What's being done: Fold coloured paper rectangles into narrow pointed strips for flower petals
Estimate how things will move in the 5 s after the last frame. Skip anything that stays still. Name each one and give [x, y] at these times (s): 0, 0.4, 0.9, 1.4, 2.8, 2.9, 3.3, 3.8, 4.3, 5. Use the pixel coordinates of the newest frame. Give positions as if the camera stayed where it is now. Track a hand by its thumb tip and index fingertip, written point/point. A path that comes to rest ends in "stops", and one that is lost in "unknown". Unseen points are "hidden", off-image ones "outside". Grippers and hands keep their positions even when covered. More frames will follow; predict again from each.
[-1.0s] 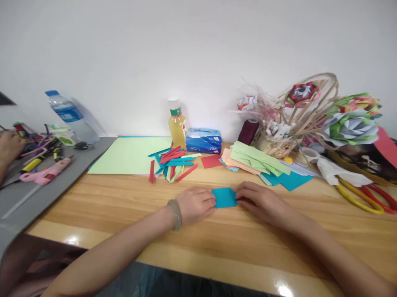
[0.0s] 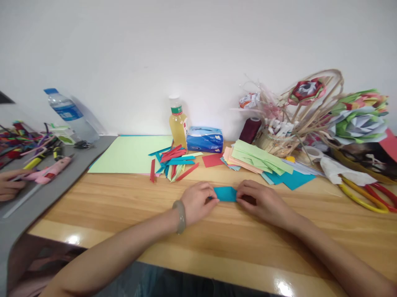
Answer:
left hand: [217, 199]/[217, 202] [216, 197]/[216, 200] [214, 196]/[215, 200] [214, 196]/[214, 199] [214, 196]/[213, 201] [213, 196]/[212, 200] [211, 198]/[214, 196] [215, 200]/[227, 202] [216, 201]/[210, 203] [218, 207]/[220, 200]
right hand: [241, 198]/[239, 202] [237, 196]/[239, 201] [238, 196]/[238, 200] [237, 194]/[238, 200] [238, 195]/[238, 198] [238, 194]/[238, 198] [239, 195]/[238, 198] [243, 196]/[233, 198] [252, 200]/[237, 202] [236, 211]/[221, 211]

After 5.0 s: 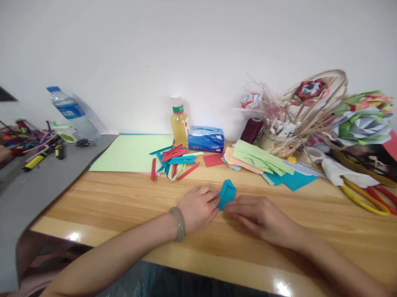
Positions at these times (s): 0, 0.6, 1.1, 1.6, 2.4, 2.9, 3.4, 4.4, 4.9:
teal paper piece: [226, 195] [228, 202] [230, 202] [231, 203] [229, 202] stops
left hand: [219, 207]/[220, 200] [216, 203]/[215, 204] [226, 214]/[221, 207] [226, 214]/[230, 197] [223, 212]/[220, 209] [224, 209]/[223, 209] [224, 208]/[222, 209] [221, 206]/[219, 210] [224, 207]/[228, 206]
right hand: [236, 212]/[221, 212] [247, 204]/[237, 200] [246, 207]/[233, 201] [247, 208]/[230, 199] [241, 202]/[236, 202] [240, 206]/[241, 204] [239, 202]/[241, 205] [238, 198]/[241, 202] [240, 201]/[230, 201]

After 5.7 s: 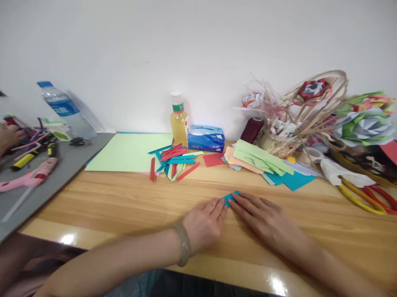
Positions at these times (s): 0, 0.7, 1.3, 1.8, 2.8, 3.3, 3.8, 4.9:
left hand: [221, 218]/[227, 208] [217, 221]/[222, 209] [217, 218]/[223, 209] [218, 221]/[223, 209] [217, 222]/[223, 208] [218, 220]/[221, 211] [218, 219]/[220, 211] [220, 201]/[220, 204]
right hand: [247, 216]/[230, 204] [252, 213]/[235, 200] [247, 215]/[229, 204] [247, 216]/[229, 205] [246, 214]/[227, 203] [257, 208]/[237, 199] [244, 221]/[231, 196] [239, 207]/[236, 209]

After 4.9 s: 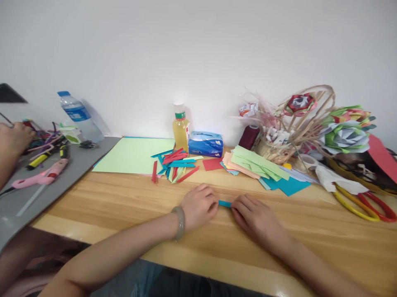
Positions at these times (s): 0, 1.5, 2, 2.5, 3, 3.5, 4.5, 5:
left hand: [217, 203]/[217, 205] [216, 205]/[214, 202] [219, 205]/[219, 206] [222, 207]/[222, 206] [219, 208]/[217, 207] [210, 209]/[211, 208] [225, 212]/[222, 200] [221, 197]/[220, 195]
right hand: [234, 208]/[232, 211] [236, 205]/[232, 206] [241, 211]/[229, 205] [243, 214]/[229, 205] [255, 206]/[240, 191] [228, 231]/[218, 203] [239, 219]/[234, 200] [228, 197]/[225, 201]

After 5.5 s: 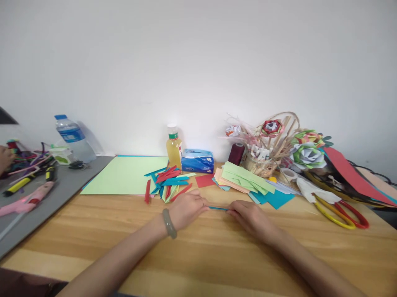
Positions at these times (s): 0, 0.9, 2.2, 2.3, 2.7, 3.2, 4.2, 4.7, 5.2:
teal paper piece: [218, 209] [220, 197] [170, 173] [167, 172] stops
light green paper piece: hidden hidden [236, 172] [234, 171] [223, 184] [213, 210] [215, 207] stops
left hand: [210, 207]/[208, 209] [196, 187]/[193, 194] [187, 178]/[189, 181] [194, 185]/[196, 188] [205, 199]/[209, 183] [207, 219]/[209, 214] [204, 206]/[203, 202] [200, 205]/[201, 203] [201, 204]/[203, 205]
right hand: [230, 209]/[232, 216] [234, 202]/[233, 208] [239, 176]/[238, 171] [240, 177]/[237, 174] [234, 193]/[225, 185] [224, 220]/[217, 220] [228, 205]/[232, 213] stops

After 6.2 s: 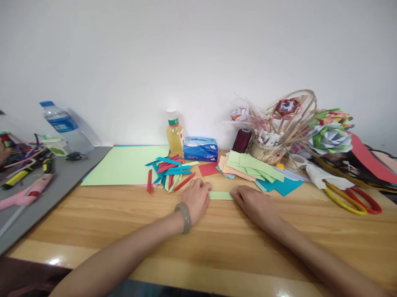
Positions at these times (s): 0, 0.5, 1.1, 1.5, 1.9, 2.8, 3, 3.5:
left hand: [205, 193]/[211, 190] [212, 201]/[220, 195] [202, 205]/[208, 195] [198, 206]/[205, 196] [204, 214]/[209, 200] [199, 209]/[207, 200] [199, 206]/[207, 200] [200, 197]/[208, 191]
right hand: [235, 192]/[240, 199] [245, 191]/[241, 188] [230, 227]/[227, 199] [219, 227]/[217, 199] [209, 229]/[208, 195] [247, 211]/[241, 188] [239, 202]/[235, 185] [233, 200]/[225, 191]

